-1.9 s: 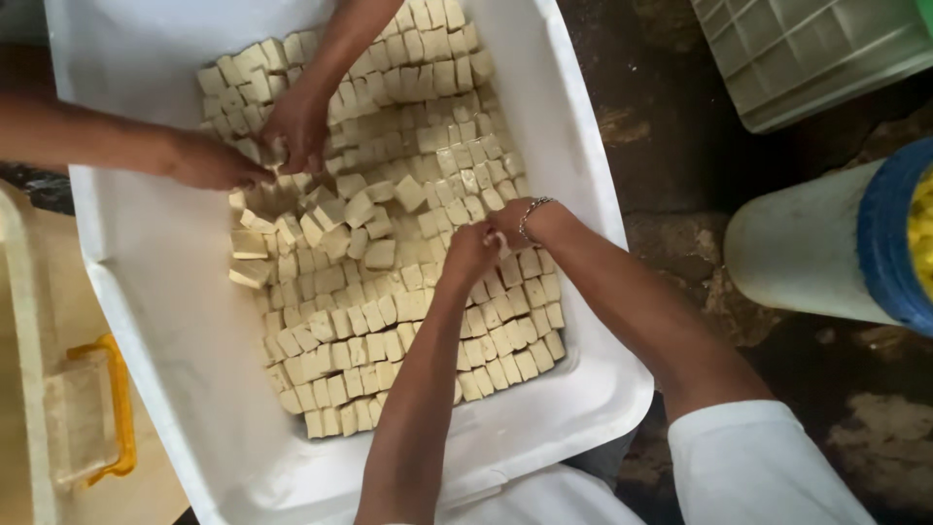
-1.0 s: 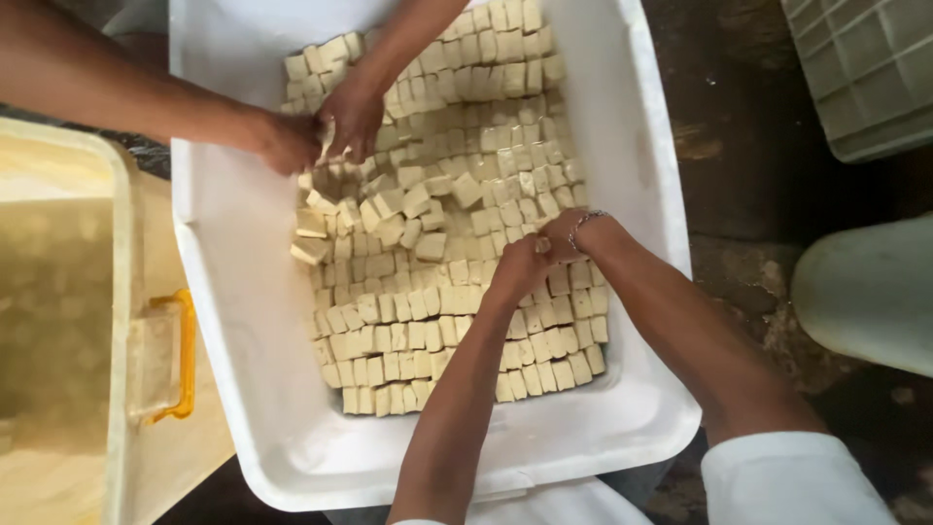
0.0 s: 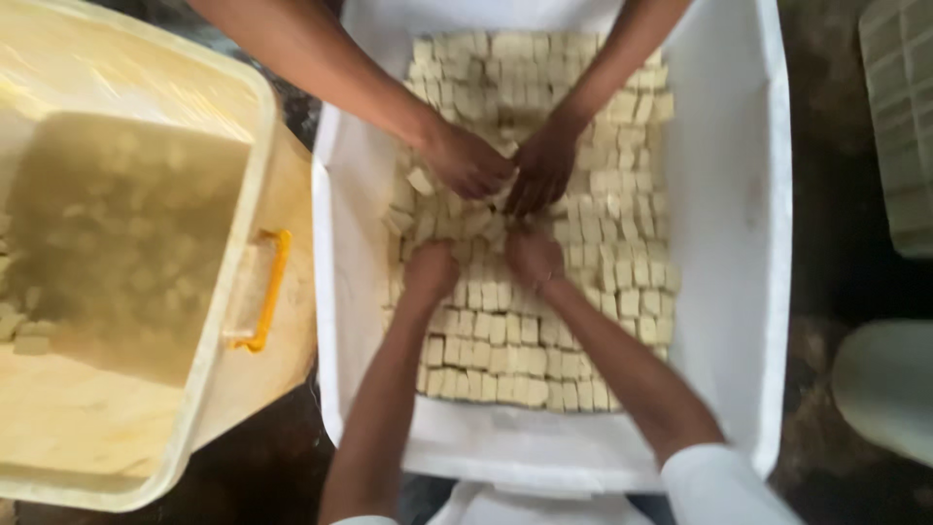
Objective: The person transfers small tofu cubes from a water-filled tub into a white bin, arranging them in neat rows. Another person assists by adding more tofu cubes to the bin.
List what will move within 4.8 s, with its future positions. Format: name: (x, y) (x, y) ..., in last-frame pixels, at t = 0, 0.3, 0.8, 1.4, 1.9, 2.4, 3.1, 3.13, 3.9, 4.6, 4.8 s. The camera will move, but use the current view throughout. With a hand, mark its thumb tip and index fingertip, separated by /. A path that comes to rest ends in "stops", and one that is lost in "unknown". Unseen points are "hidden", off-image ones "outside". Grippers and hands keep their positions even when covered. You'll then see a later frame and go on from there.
handful of pale tofu cubes: hidden hidden (490, 243) (502, 241) (513, 248) (470, 254) (497, 236) (505, 229) (556, 276) (543, 279) hidden
handful of pale tofu cubes: hidden hidden hidden hidden hidden (513, 220) (558, 210) (564, 210) (576, 277) (557, 279) (545, 263)
left hand: (456, 260)/(453, 249) (472, 237)/(480, 217) (477, 246)/(480, 227) (502, 248)/(487, 226) (514, 255)/(503, 232) (473, 253)/(468, 241) (505, 229)/(494, 209) (513, 236)/(501, 212) (558, 288)/(551, 264) (540, 290)/(537, 265) (537, 290)/(530, 261)
right hand: (516, 243)/(520, 236) (508, 262)/(519, 221) (558, 214)/(573, 205) (539, 210)/(549, 202) (538, 216)/(558, 200) (507, 231)/(518, 204) (558, 215)/(566, 179) (563, 226)/(566, 191) (585, 282)/(564, 265) (562, 277)/(554, 280) (560, 259)/(545, 247)

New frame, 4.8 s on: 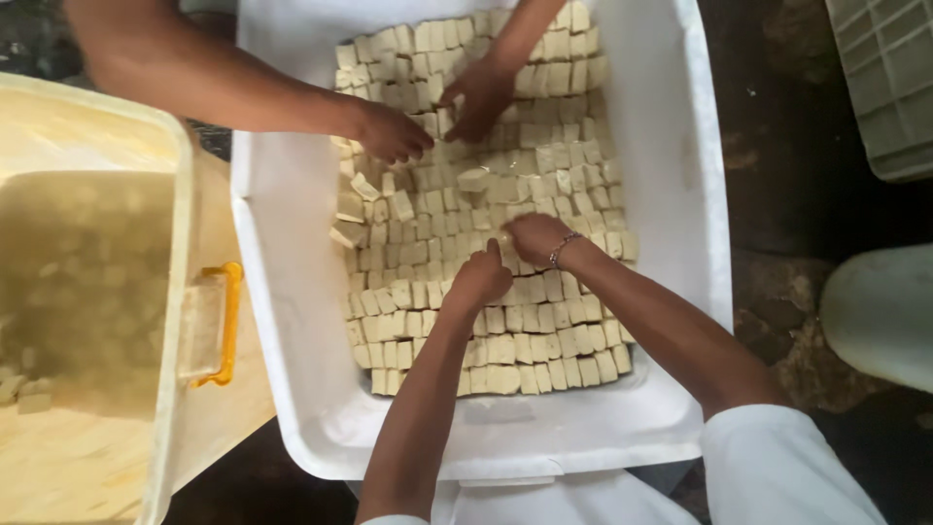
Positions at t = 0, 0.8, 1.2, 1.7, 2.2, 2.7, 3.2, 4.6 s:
handful of pale tofu cubes: hidden (440, 190) (389, 210) (427, 203) (442, 228) (458, 253) (447, 253) hidden
left hand: (501, 273)/(492, 244) (369, 234)/(361, 209) (376, 220)/(371, 187) (362, 213)/(358, 185) (378, 224)/(378, 205) (450, 265)/(442, 248) (446, 260)/(434, 245) (405, 209)/(425, 212)
right hand: (520, 238)/(506, 228) (436, 198)/(450, 179) (387, 219)/(395, 201) (430, 222)/(429, 200) (468, 267)/(461, 256) (461, 270)/(451, 236) (465, 270)/(459, 254) (444, 214)/(446, 211)

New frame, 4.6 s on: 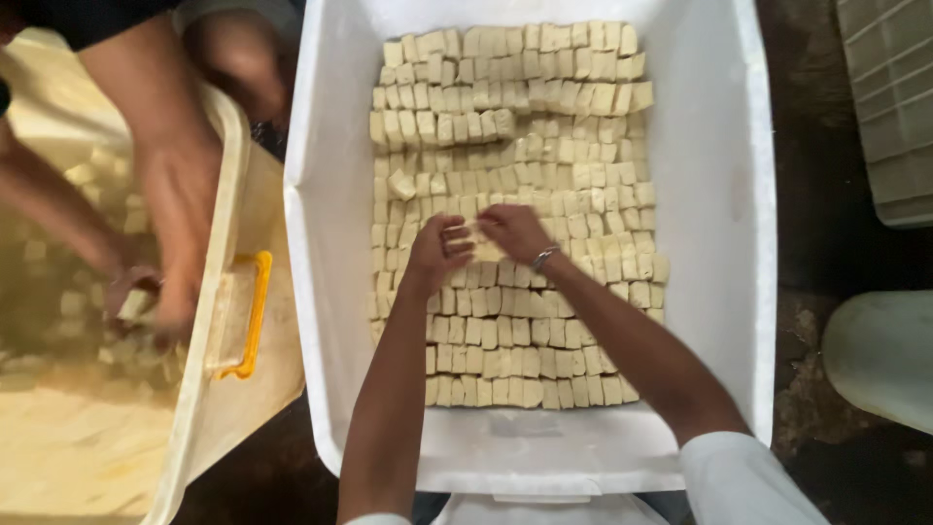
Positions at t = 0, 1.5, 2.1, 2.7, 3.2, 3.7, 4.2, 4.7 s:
handful of pale tofu cubes: hidden hidden (532, 220) (539, 227) (542, 213) (565, 206) (551, 212) hidden
handful of pale tofu cubes: hidden hidden (607, 210) (599, 205) (602, 205) (632, 197) (577, 179) (436, 275)
left hand: (443, 213)/(462, 217) (182, 339)/(201, 331) (249, 301)/(239, 285) (531, 239)/(512, 231) (543, 221)/(534, 202) (556, 226)/(543, 204) (541, 226)/(525, 202) (415, 246)/(395, 234)
right hand: (484, 221)/(484, 218) (635, 247)/(631, 235) (641, 219)/(632, 212) (589, 214)/(598, 203) (593, 224)/(604, 200) (619, 208)/(632, 190) (565, 188)/(574, 161) (448, 271)/(432, 260)

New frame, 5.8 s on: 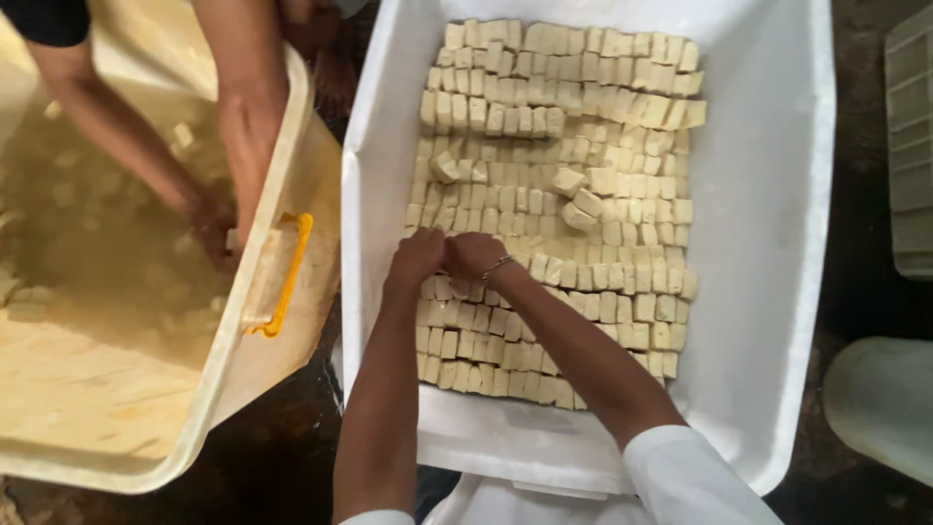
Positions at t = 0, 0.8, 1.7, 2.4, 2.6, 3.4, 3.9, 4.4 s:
handful of pale tofu cubes: hidden (570, 197) (583, 215) (404, 249) (402, 252) (454, 253) hidden hidden
handful of pale tofu cubes: hidden hidden hidden hidden hidden (494, 220) (494, 230) (514, 220)
pale tofu cube: hidden hidden hidden hidden hidden (570, 187) (570, 187) (613, 178)
left hand: (440, 233)/(440, 242) (451, 252)/(442, 254) (462, 269)/(431, 257) (502, 269)/(459, 246) (505, 272)/(462, 246) (448, 259)/(447, 253) (476, 236)/(472, 228) (517, 231)/(507, 216)
right hand: (438, 264)/(454, 253) (562, 217)/(585, 198) (571, 226)/(592, 210) (415, 260)/(400, 238) (416, 263)/(408, 251) (462, 264)/(465, 255) (520, 225)/(516, 207) (612, 188)/(615, 167)

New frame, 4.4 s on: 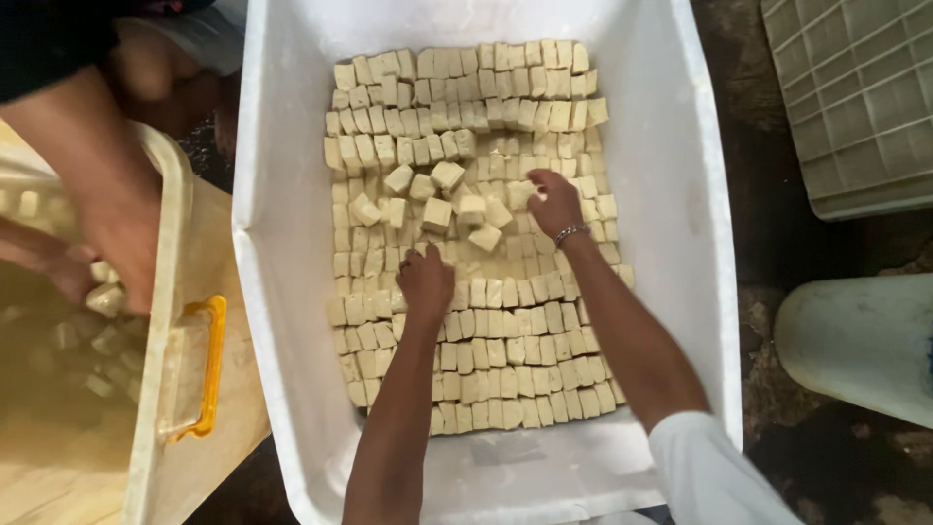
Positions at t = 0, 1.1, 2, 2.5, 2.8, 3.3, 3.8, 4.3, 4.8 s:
handful of pale tofu cubes: (442, 254) (470, 239) (499, 285) (563, 238) (579, 238) (570, 248) (571, 246) (573, 239) (574, 237)
pale tofu cube: (522, 194) (500, 213) (555, 218) (588, 237) hidden hidden hidden hidden hidden
left hand: (445, 265)/(433, 253) (478, 255)/(470, 225) (502, 280)/(503, 276) (569, 238)/(558, 224) (589, 252)/(576, 243) (569, 242)/(565, 248) (587, 253)/(577, 235) (595, 246)/(574, 222) (588, 238)/(580, 222)
right hand: (527, 201)/(524, 180) (488, 261)/(488, 233) (525, 253)/(524, 229) (608, 253)/(592, 241) (610, 259)/(595, 232) (589, 247)/(596, 230) (612, 255)/(601, 250) (615, 258)/(598, 252) (601, 246)/(595, 242)

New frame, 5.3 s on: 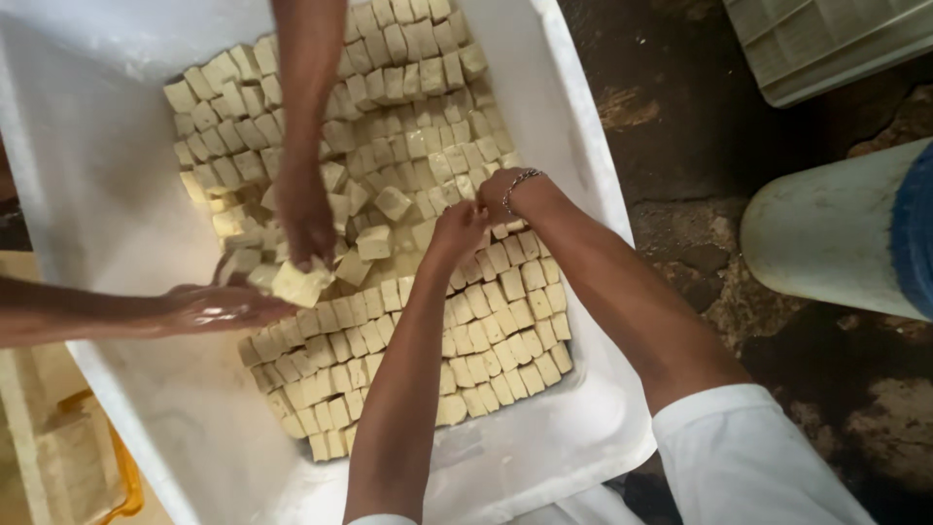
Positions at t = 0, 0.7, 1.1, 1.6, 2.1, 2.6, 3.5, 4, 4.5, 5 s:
handful of pale tofu cubes: hidden hidden hidden hidden (340, 276) (349, 280) (370, 267) (395, 252) (397, 247) (409, 262)
pale tofu cube: hidden hidden hidden hidden hidden hidden hidden (417, 243) (398, 221) (386, 229)
left hand: (484, 218)/(483, 213) (488, 231)/(484, 220) (486, 230)/(488, 227) (484, 249)/(469, 232) (452, 263)/(456, 248) (347, 286)/(329, 292) (386, 276)/(348, 257) (401, 255)/(382, 242) (385, 234)/(394, 226) (368, 231)/(382, 225)
right hand: (498, 225)/(497, 213) (507, 219)/(510, 211) (504, 222)/(501, 213) (498, 208)/(479, 207) (440, 223)/(424, 216) (386, 224)/(385, 205) (450, 262)/(437, 251) (437, 260)/(409, 231) (400, 232)/(396, 211) (389, 216)/(384, 205)

